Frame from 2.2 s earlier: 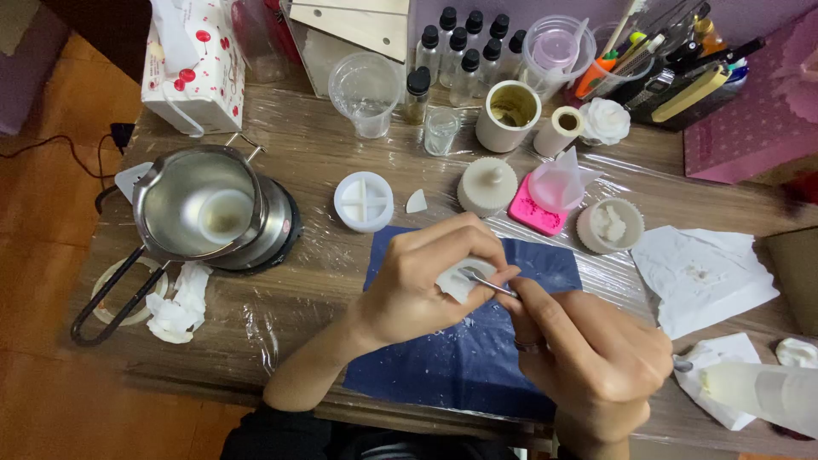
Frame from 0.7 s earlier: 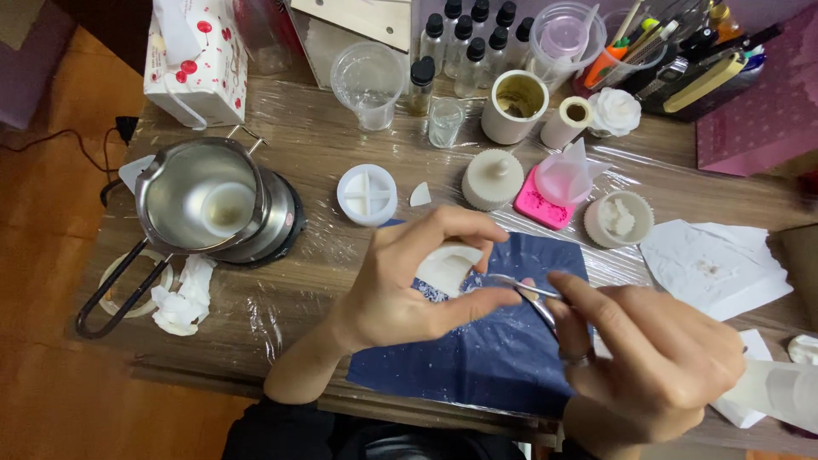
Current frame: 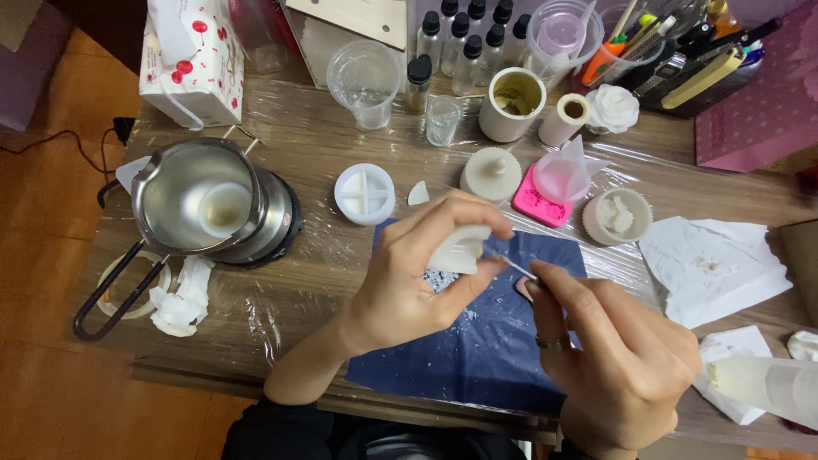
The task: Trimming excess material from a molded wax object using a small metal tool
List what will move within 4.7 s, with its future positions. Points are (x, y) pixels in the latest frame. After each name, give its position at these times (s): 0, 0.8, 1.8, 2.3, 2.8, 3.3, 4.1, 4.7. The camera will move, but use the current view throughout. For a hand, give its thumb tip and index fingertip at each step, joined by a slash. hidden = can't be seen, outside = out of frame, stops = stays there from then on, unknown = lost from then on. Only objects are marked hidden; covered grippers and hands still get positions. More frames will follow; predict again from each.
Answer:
white molded wax piece: (460, 249) (453, 257) (450, 254) (457, 261) (442, 247) (447, 236) (463, 266) (435, 267)
small metal carving tool: (516, 267) (467, 258) (506, 283) (500, 278) (494, 274) (495, 280) (496, 287) (507, 292)
left hand: (507, 257)/(501, 233) (492, 250)/(489, 249) (512, 258)/(485, 243) (481, 259)/(482, 258) (489, 244)/(476, 234) (473, 234)/(471, 225) (482, 267)/(487, 266) (481, 326)/(479, 264)
right hand: (537, 275)/(540, 266) (526, 281)/(500, 270) (517, 276)/(510, 258) (522, 286)/(498, 269) (519, 273)/(494, 259) (502, 263)/(486, 253) (527, 300)/(495, 272) (529, 291)/(501, 292)

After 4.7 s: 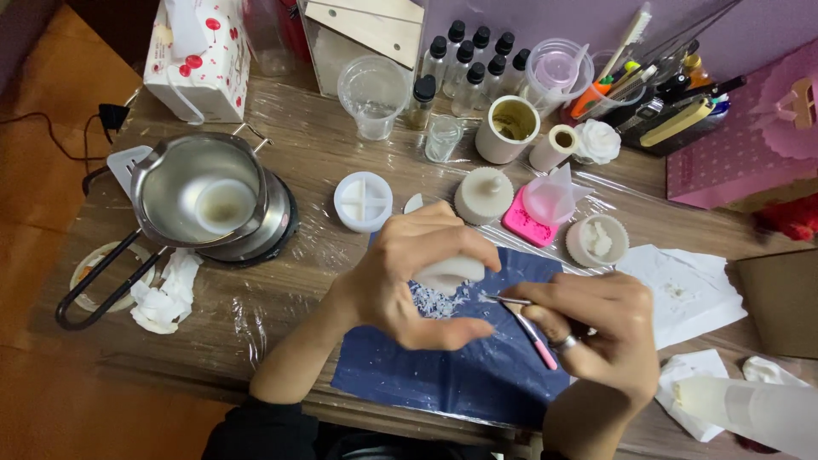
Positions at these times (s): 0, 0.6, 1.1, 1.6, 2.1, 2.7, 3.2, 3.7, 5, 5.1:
white molded wax piece: (450, 272) (468, 282) (476, 282) (460, 277) (456, 274) (458, 283) (458, 284) (471, 275) (482, 281) (474, 274)
small metal carving tool: (510, 300) (489, 300) (500, 299) (487, 311) (484, 309) (529, 315) (535, 313) (517, 314) (499, 304) (518, 304)
left hand: (492, 329)/(491, 272) (517, 328)/(490, 285) (478, 351)/(487, 280) (459, 314)/(460, 282) (461, 301)/(459, 276) (509, 304)/(498, 302) (503, 304)/(498, 300) (517, 330)/(505, 280) (519, 318)/(504, 275) (515, 312)/(500, 265)
right hand: (532, 300)/(504, 301) (526, 309)/(507, 289) (515, 304)/(516, 285) (517, 311)/(508, 299) (506, 313)/(503, 297) (546, 312)/(541, 308) (574, 313)/(552, 311) (544, 326)/(531, 309) (545, 319)/(511, 297) (542, 314)/(521, 297)

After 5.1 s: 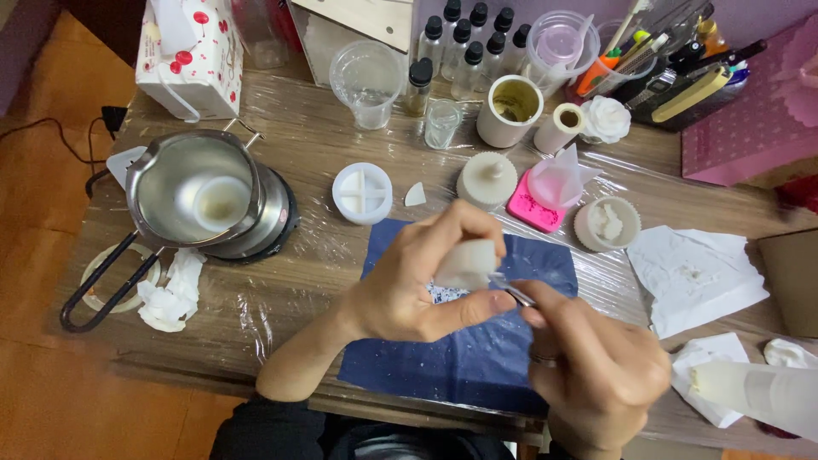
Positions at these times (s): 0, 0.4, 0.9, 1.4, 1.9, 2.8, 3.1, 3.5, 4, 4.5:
white molded wax piece: (467, 264) (445, 258) (440, 264) (449, 280) (448, 283) (512, 264) (525, 256) (479, 219) (467, 226) (448, 212)
small metal carving tool: (515, 294) (517, 298) (538, 292) (532, 294) (518, 333) (535, 302) (540, 311) (537, 282) (551, 271) (524, 277)
left hand: (510, 304)/(494, 255) (506, 307)/(477, 252) (497, 266)/(487, 247) (519, 325)/(523, 277) (447, 233)/(534, 215) (523, 291)/(551, 226) (521, 264)/(554, 234) (469, 220)/(507, 196) (473, 225)/(486, 217) (452, 218)/(448, 192)
right hand: (540, 304)/(519, 287) (544, 297)/(533, 289) (583, 298)/(554, 288) (571, 300)/(550, 294) (512, 309)/(514, 275) (536, 267)/(544, 260) (548, 265)/(545, 260) (542, 297)/(547, 274) (568, 295)/(550, 280) (487, 308)/(466, 289)

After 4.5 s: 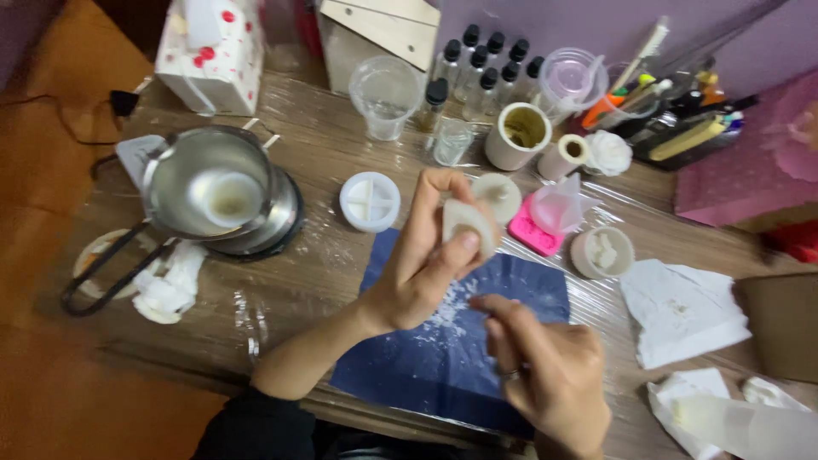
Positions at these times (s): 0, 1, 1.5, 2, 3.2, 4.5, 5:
white molded wax piece: (468, 230) (465, 260) (432, 281) (423, 284) (427, 298) (433, 305) (441, 316)
small metal carving tool: (531, 298) (477, 307) (440, 331) (431, 329) (426, 327) (429, 334) (433, 335)
left hand: (473, 236)/(469, 210) (436, 240)/(498, 260) (405, 266)/(460, 282) (404, 257)/(440, 280) (406, 278)/(444, 294) (411, 275)/(452, 302) (417, 297)/(462, 309)
right hand: (494, 325)/(474, 304) (497, 332)/(492, 287) (457, 354)/(428, 306) (446, 352)/(421, 305) (445, 355)/(421, 318) (448, 359)/(411, 353) (448, 355)/(416, 342)

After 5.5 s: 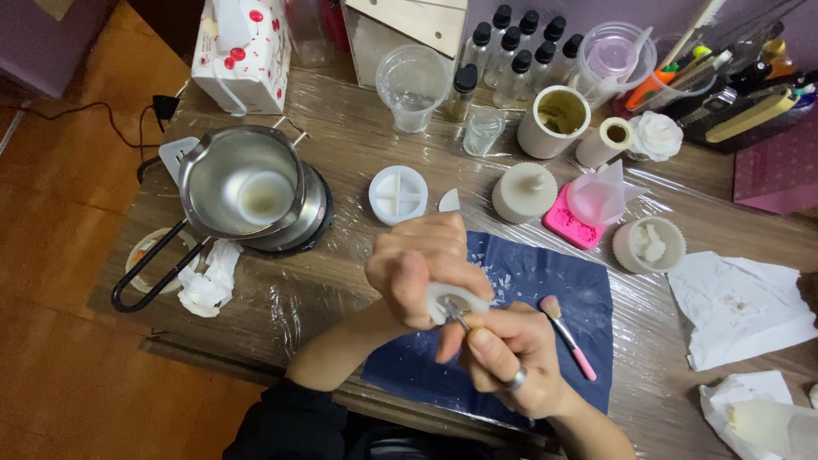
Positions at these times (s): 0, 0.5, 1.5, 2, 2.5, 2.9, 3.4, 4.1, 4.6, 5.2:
white molded wax piece: (454, 302) (443, 292) (467, 294) (449, 275) (455, 281) (472, 293) (478, 295) (454, 274) (475, 285) (487, 287)
small metal carving tool: (461, 319) (446, 324) (463, 306) (448, 316) (452, 313) (462, 310) (468, 306) (453, 305) (464, 304) (470, 298)
left hand: (413, 261)/(482, 297) (427, 258)/(464, 288) (436, 251)/(492, 286) (429, 224)/(474, 274) (432, 250)/(469, 271) (448, 276)/(485, 283) (451, 251)/(494, 282) (424, 237)/(475, 260) (446, 259)/(490, 270) (461, 256)/(498, 273)
right hand: (475, 334)/(441, 358) (463, 343)/(426, 348) (477, 321)/(442, 343) (461, 330)/(429, 344) (462, 326)/(431, 338) (474, 324)/(436, 340) (482, 318)/(446, 337) (468, 316)/(435, 343) (480, 316)/(443, 339) (487, 314)/(454, 343)

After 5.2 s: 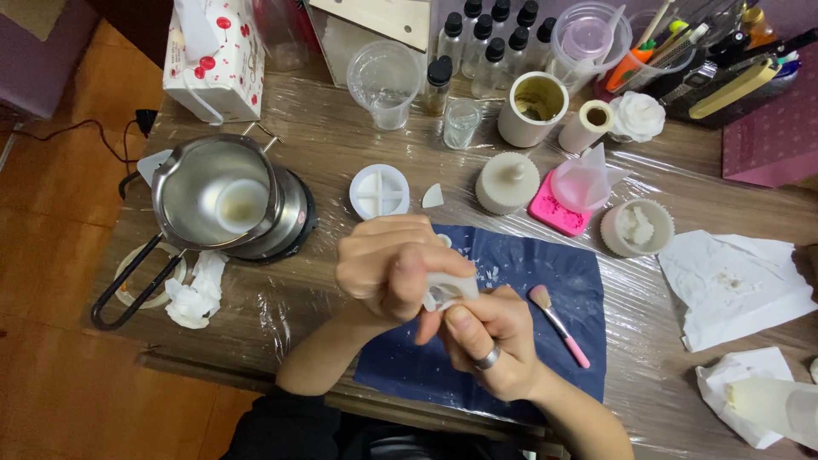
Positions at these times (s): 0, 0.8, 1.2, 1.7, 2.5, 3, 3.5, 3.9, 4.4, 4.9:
white molded wax piece: (449, 289) (419, 269) (422, 270) (449, 279) (409, 265) (409, 264) (427, 272) (440, 273) (404, 260) (418, 272)
small metal carving tool: (442, 299) (423, 299) (424, 297) (437, 295) (425, 299) (422, 297) (425, 297) (439, 296) (428, 293) (430, 312)
left hand: (414, 260)/(464, 273) (390, 230)/(435, 258) (387, 247)/(429, 255) (430, 250)/(441, 263) (363, 218)/(425, 253) (381, 207)/(436, 266) (395, 226)/(449, 268) (411, 216)/(462, 274) (363, 200)/(433, 257) (390, 234)/(444, 264)
right hand: (457, 315)/(430, 345) (437, 314)/(413, 342) (439, 310)/(412, 338) (448, 306)/(421, 334) (438, 310)/(409, 333) (434, 310)/(409, 333) (439, 307)/(413, 330) (450, 298)/(431, 330) (433, 306)/(425, 342) (435, 323)/(426, 360)

